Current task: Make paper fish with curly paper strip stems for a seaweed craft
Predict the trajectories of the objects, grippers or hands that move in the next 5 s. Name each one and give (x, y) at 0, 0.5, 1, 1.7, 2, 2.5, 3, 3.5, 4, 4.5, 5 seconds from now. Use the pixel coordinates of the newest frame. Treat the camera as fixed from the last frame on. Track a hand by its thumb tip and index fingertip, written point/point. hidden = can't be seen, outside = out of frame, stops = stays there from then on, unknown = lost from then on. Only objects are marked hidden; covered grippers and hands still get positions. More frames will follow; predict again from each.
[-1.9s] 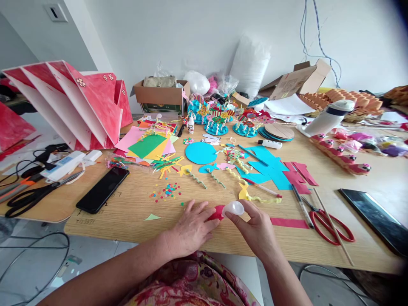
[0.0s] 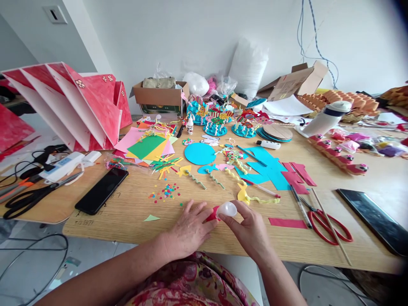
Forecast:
white glue bottle: (228, 210) (231, 210) (232, 209) (231, 206) (232, 209) (232, 207) (234, 207) (236, 207) (228, 210) (235, 207) (228, 209)

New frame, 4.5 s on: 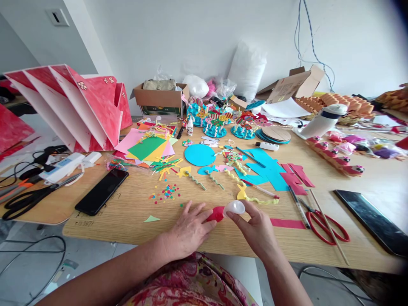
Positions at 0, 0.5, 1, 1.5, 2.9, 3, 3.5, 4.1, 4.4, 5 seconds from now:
white glue bottle: (235, 207) (228, 210) (234, 209) (255, 205) (290, 188) (289, 188) (289, 192) stops
cream curly paper strip: hidden hidden hidden hidden (198, 240) (198, 240) (192, 229) (187, 207) (191, 186) (212, 189)
left hand: (211, 234)/(218, 225) (210, 234)/(218, 224) (210, 234)/(218, 224) (211, 235)/(218, 225) (199, 222)/(213, 228) (197, 224)/(211, 229) (187, 216)/(196, 215) (192, 208)/(190, 211) (195, 189)/(192, 188) (218, 195)/(215, 195)
right hand: (227, 211)/(231, 214) (223, 212)/(226, 214) (225, 211)/(229, 214) (253, 206)/(252, 201) (295, 188)/(294, 189) (293, 188)/(292, 190) (303, 192)/(303, 191) (226, 223)/(227, 233) (220, 216)/(218, 221) (226, 210)/(226, 202)

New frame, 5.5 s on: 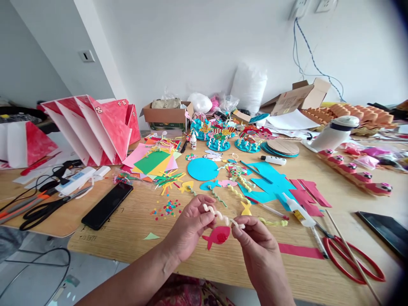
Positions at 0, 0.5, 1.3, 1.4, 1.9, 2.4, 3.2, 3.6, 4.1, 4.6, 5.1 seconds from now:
red paper fish: (218, 235) (218, 235) (217, 237) (218, 239) (209, 214) (209, 226) (220, 234) (222, 246) (224, 241) (225, 242) (228, 239)
cream curly paper strip: (223, 218) (238, 225) (273, 244) (274, 245) (276, 247) (261, 247) (245, 235) (250, 233) (240, 254) (232, 248) (230, 247)
left hand: (216, 214)/(213, 206) (220, 222)/(217, 218) (207, 250)/(208, 250) (206, 247)/(206, 252) (205, 219)/(200, 225) (197, 230)/(191, 233) (209, 232)/(200, 236) (208, 242)/(203, 247) (215, 256)/(214, 259) (216, 247)/(219, 248) (226, 250)/(230, 246)
right hand: (235, 227)/(237, 223) (237, 229)/(241, 228) (271, 244)/(273, 243) (272, 244)/(274, 245) (271, 249)/(272, 248) (257, 245)/(255, 245) (243, 231)/(241, 234) (249, 239)/(250, 245) (248, 261)/(239, 264) (240, 254)/(232, 256) (238, 253)/(230, 256)

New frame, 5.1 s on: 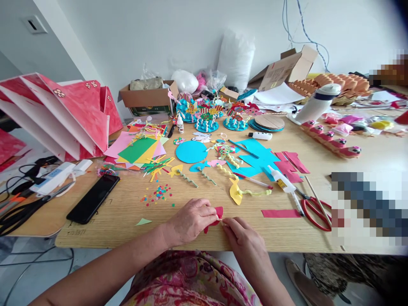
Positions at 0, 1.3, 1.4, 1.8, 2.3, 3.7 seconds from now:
red paper fish: (217, 213) (218, 212) (218, 213) (217, 212) (216, 213) (214, 203)
cream curly paper strip: (219, 220) (219, 219) (218, 219) (218, 220) hidden (216, 206)
left hand: (215, 223)/(219, 219) (215, 222)/(218, 220) (215, 221)/(218, 220) (214, 221)/(218, 221) (211, 218)/(218, 220) (196, 206)/(209, 206)
right hand: (226, 224)/(221, 227) (228, 229)/(219, 225) (228, 229)/(218, 223) (230, 231)/(219, 225) (230, 231)/(220, 227) (223, 215)/(217, 212)

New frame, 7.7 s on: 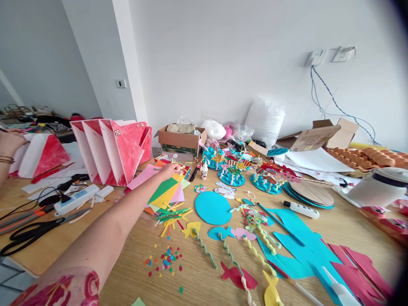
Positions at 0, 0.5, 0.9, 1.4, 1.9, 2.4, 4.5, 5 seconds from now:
yellow curly paper strip: hidden (174, 171) (171, 177) (167, 175) (204, 222) (231, 277) outside outside
left hand: (181, 167)/(181, 164) (172, 177)/(175, 171) (170, 173)/(171, 173) (167, 176)/(169, 173) (209, 230)/(208, 218) (233, 291)/(232, 262) (204, 191)/(204, 187) (203, 182)/(202, 180)
right hand: (273, 251)/(272, 243) (274, 254)/(268, 247) (280, 255)/(268, 254) (282, 254)/(270, 257) unknown

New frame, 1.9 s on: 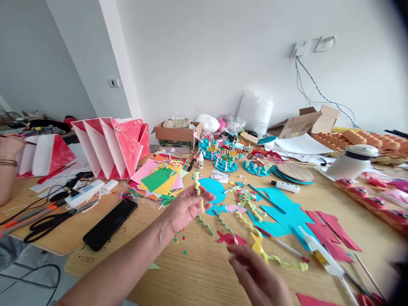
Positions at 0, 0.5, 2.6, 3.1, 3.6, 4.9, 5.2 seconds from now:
yellow curly paper strip: (199, 191) (219, 222) (301, 285) (301, 286) hidden outside outside
purple paper fish with colorful dots: (197, 177) (197, 177) (198, 177) (195, 175) (205, 200) (226, 274) (231, 282)
left hand: (203, 198)/(203, 191) (222, 233)/(221, 217) (201, 179)/(201, 176) (200, 170)/(198, 169) (206, 201)/(207, 202) (216, 265)/(218, 269) (221, 284)/(233, 292)

